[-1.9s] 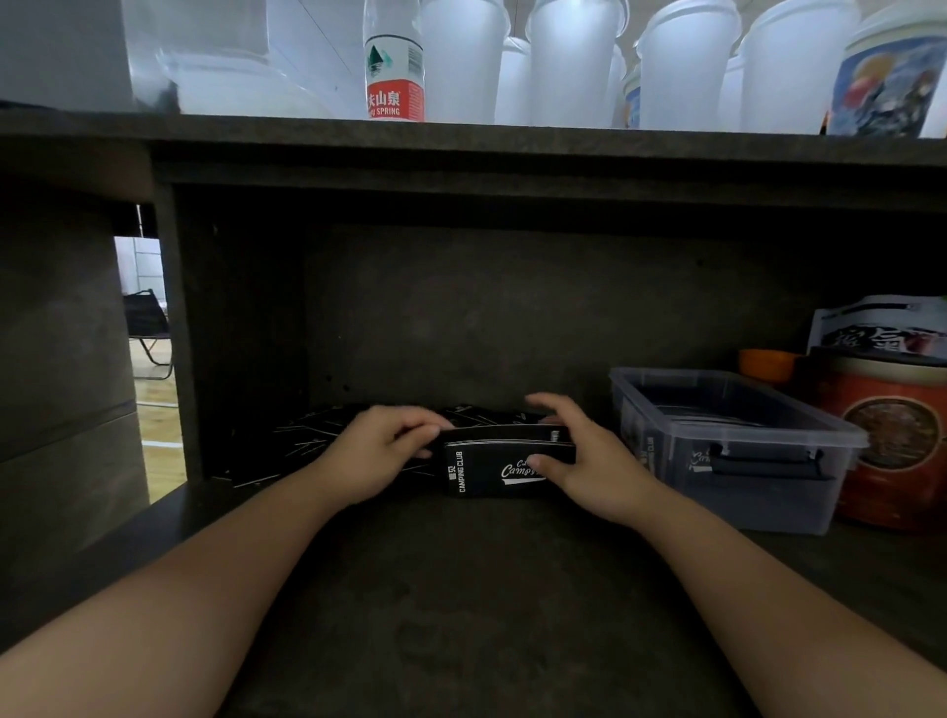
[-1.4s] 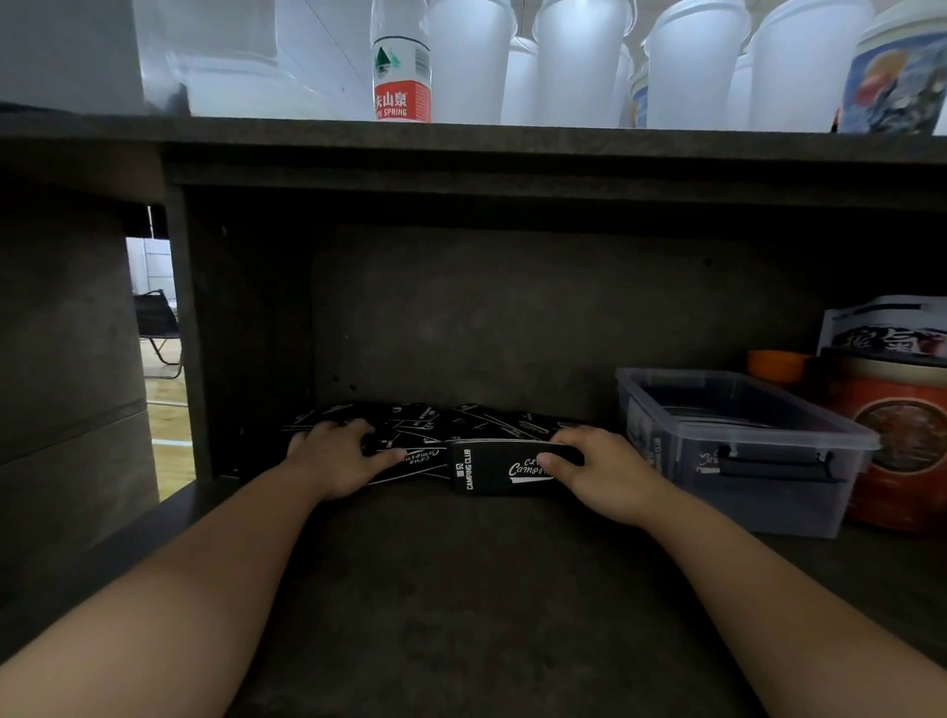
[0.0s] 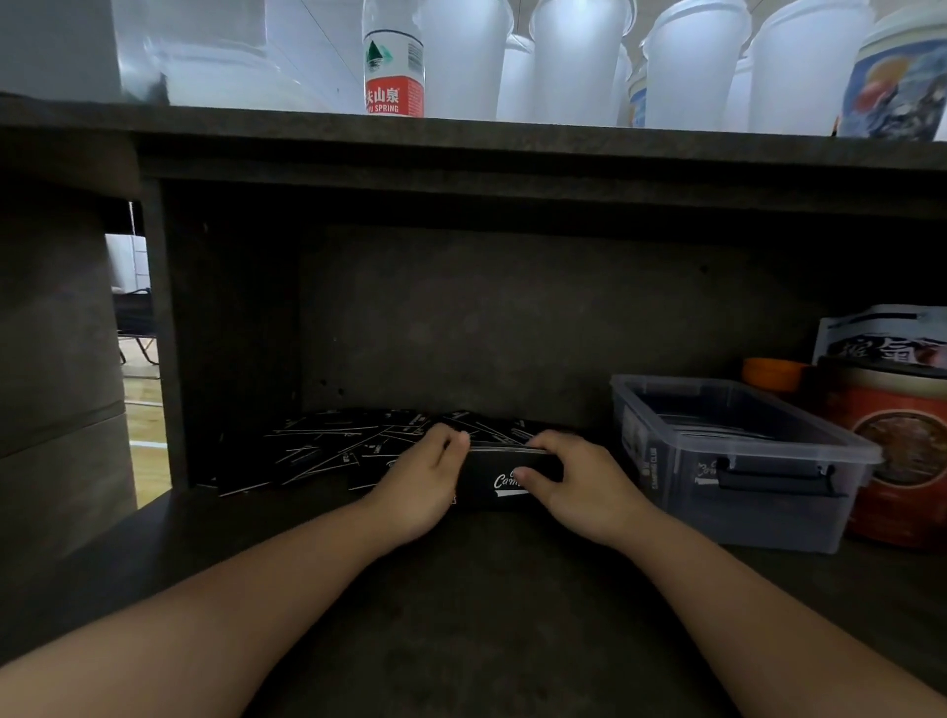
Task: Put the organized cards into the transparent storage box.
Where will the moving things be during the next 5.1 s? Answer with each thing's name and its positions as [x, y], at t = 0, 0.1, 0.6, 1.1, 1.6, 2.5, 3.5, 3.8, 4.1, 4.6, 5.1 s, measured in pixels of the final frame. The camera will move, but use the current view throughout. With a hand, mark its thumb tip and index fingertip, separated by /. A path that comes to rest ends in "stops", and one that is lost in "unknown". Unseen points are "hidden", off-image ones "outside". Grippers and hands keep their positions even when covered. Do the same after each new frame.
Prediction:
black printed card: hidden hidden hidden hidden [434, 442] [407, 463] hidden hidden hidden hidden hidden
black printed card: hidden hidden hidden hidden hidden hidden hidden [444, 444] [459, 410] hidden hidden
left hand: [465, 427]/[472, 452] [467, 428]/[471, 454] [397, 446]/[361, 424] [425, 442]/[406, 374] [407, 465]/[406, 436] [422, 478]/[408, 436] [421, 458]/[421, 417] [430, 475]/[432, 426] [414, 395]/[413, 406] [438, 454]/[424, 410] [399, 416]/[411, 415]
right hand: [515, 465]/[512, 447] [513, 464]/[510, 451] [512, 471]/[513, 478] [512, 476]/[514, 480] [512, 479]/[515, 477] [523, 479]/[530, 477] [515, 479]/[513, 472] [517, 482]/[516, 474] [516, 483]/[527, 395] [522, 477]/[517, 471] [520, 480]/[517, 421]

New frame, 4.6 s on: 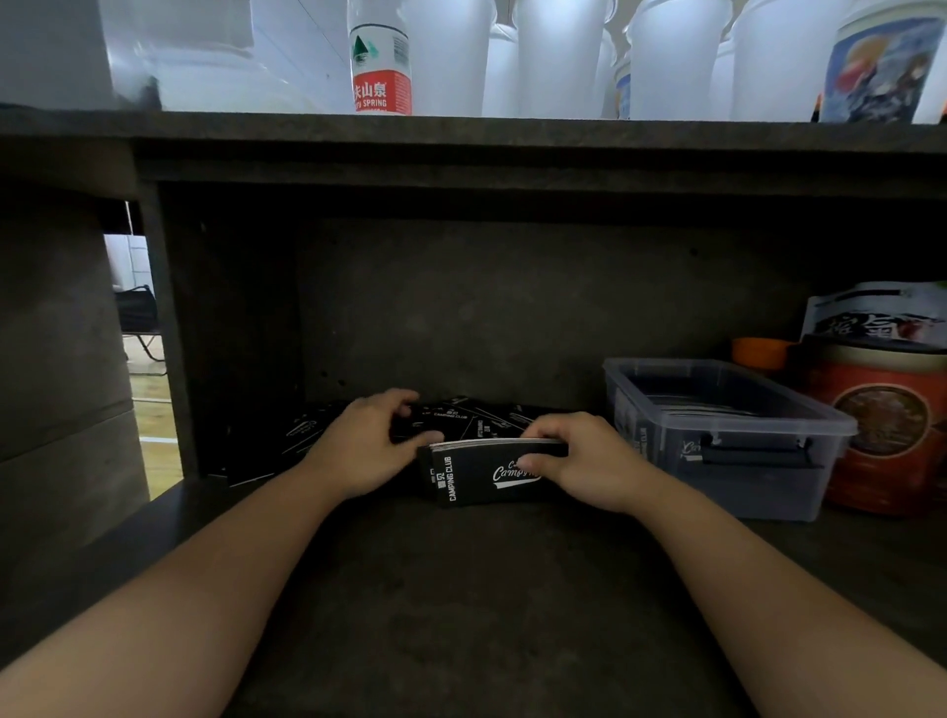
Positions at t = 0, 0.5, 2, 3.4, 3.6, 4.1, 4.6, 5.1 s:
black printed card: hidden hidden hidden hidden hidden hidden [443, 427] [473, 427]
left hand: [436, 439]/[422, 397] [398, 404]/[409, 402] [430, 380]/[460, 395] [428, 421]/[435, 428] [431, 396]/[462, 425] [423, 460]/[455, 437] [421, 452]/[424, 442] [415, 413]/[425, 424]
right hand: [517, 458]/[512, 452] [514, 461]/[511, 405] [509, 463]/[503, 438] [511, 468]/[518, 379] [512, 469]/[505, 428] [512, 468]/[514, 456] [511, 467]/[513, 456] [513, 470]/[518, 396]

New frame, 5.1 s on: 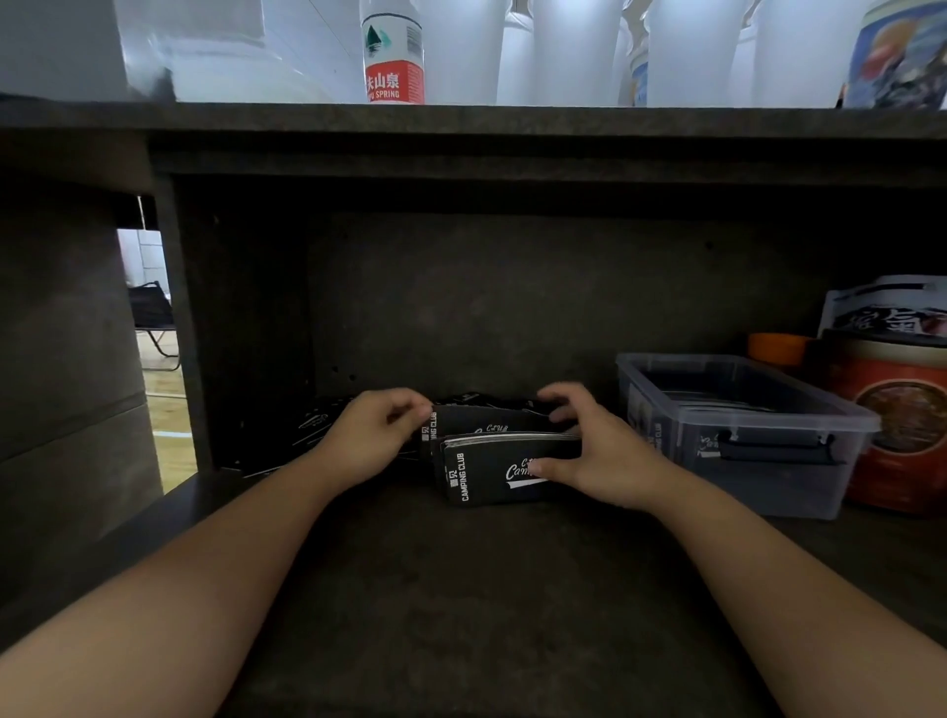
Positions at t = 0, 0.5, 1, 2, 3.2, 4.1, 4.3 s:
stack of black cards: [509, 468] [463, 460] [366, 499] [363, 489] stops
black printed card: hidden hidden [451, 425] [460, 409] hidden hidden hidden
left hand: [427, 408]/[437, 419] [418, 394]/[427, 395] [358, 427]/[342, 473] [324, 429]/[324, 460] [317, 428]/[318, 470] [324, 427]/[320, 474] [325, 427]/[318, 477]
right hand: [526, 466]/[531, 391] [472, 458]/[479, 415] [456, 419]/[438, 432] [492, 422]/[496, 434] [473, 436]/[494, 433] [487, 414]/[481, 402] [458, 449]/[455, 401]

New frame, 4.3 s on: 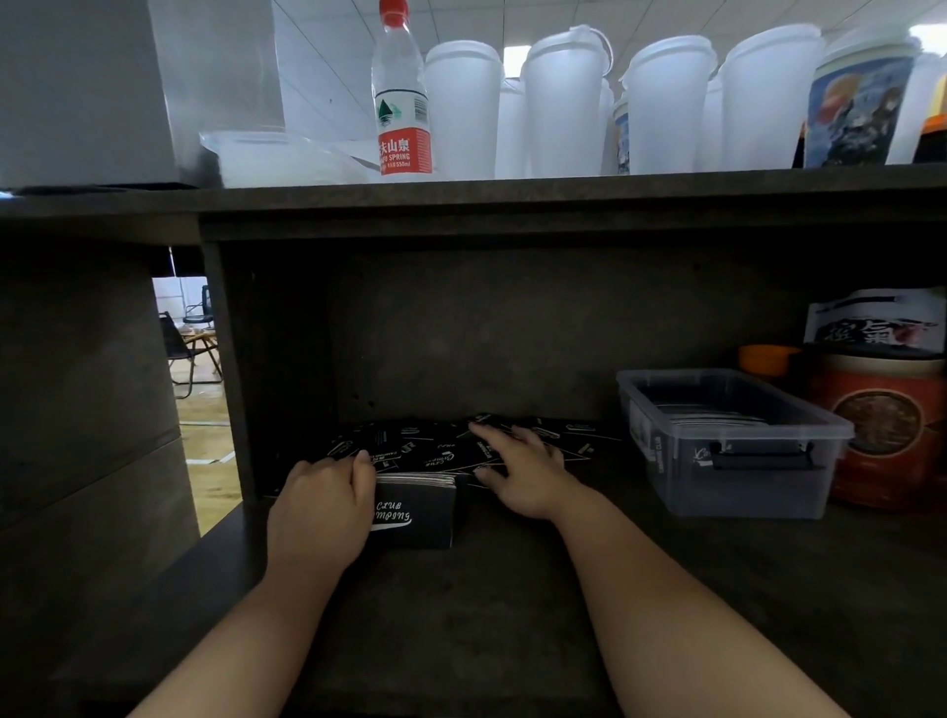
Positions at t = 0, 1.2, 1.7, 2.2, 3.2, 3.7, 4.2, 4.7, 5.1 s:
left hand: [359, 456]/[356, 500] [353, 458]/[346, 443] [372, 461]/[369, 491] [370, 461]/[369, 489] [384, 463]/[362, 473] [368, 458]/[352, 476] [377, 454]/[377, 481] stops
right hand: [477, 469]/[471, 424] [487, 416]/[491, 432] [513, 444]/[514, 428] [509, 460]/[527, 423] [467, 459]/[466, 440] [431, 487]/[416, 457] [451, 425]/[445, 442] [468, 466]/[482, 468] [480, 486]/[500, 452]

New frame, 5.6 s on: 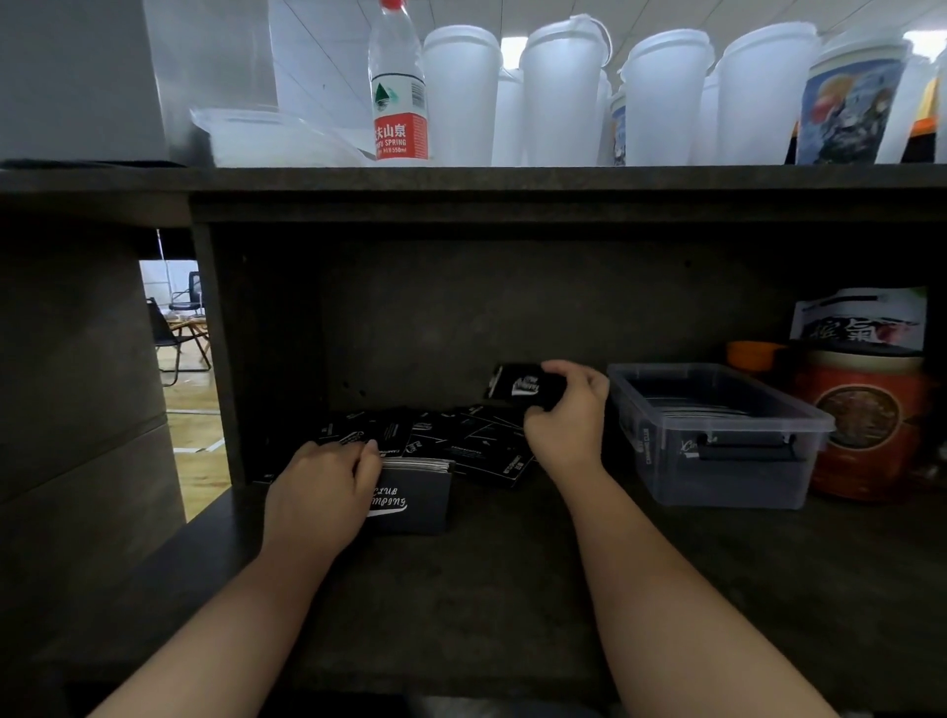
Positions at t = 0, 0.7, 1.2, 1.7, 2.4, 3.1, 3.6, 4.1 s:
black printed card: hidden hidden [486, 450] [498, 418] [450, 486] hidden hidden hidden
black printed card: hidden hidden hidden hidden hidden [486, 461] [505, 409] [411, 438]
left hand: [366, 442]/[365, 471] [373, 442]/[361, 476] [346, 463]/[340, 470] [356, 443]/[345, 474] [361, 443]/[349, 432] [364, 441]/[358, 454] [367, 440]/[358, 467] [419, 465]/[358, 429]
right hand: [535, 412]/[544, 363] [492, 426]/[478, 423] [482, 467]/[495, 425] [520, 400]/[519, 378] [436, 455]/[412, 456] [461, 481]/[489, 434] [556, 363]/[536, 372] [464, 419]/[447, 436]

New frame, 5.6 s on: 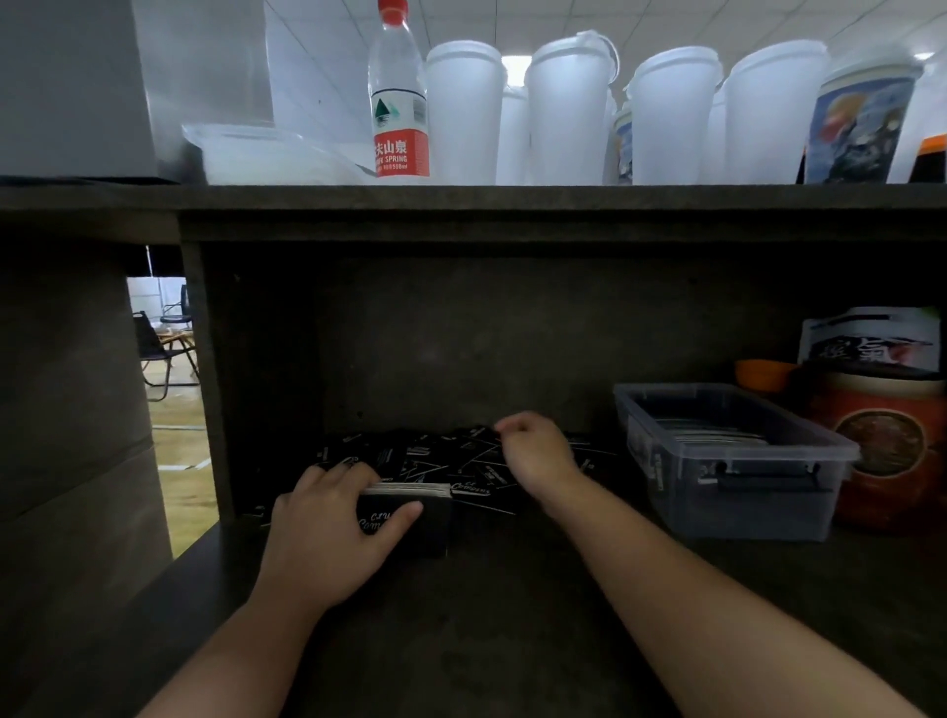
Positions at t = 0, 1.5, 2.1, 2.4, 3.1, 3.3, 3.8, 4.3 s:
black printed card: hidden hidden [551, 448] [532, 417] [498, 453] [473, 453] hidden hidden
left hand: [414, 503]/[387, 484] [428, 523]/[389, 487] [426, 514]/[392, 481] [425, 516]/[393, 481] [425, 514]/[392, 476] [430, 516]/[388, 461] [419, 523]/[378, 463] [432, 535]/[394, 479]
right hand: [504, 430]/[492, 427] [548, 453]/[533, 450] [573, 456]/[575, 456] [568, 445]/[546, 430] [510, 478]/[514, 435] [498, 454]/[476, 443] [423, 456]/[410, 431] [433, 442]/[414, 421]

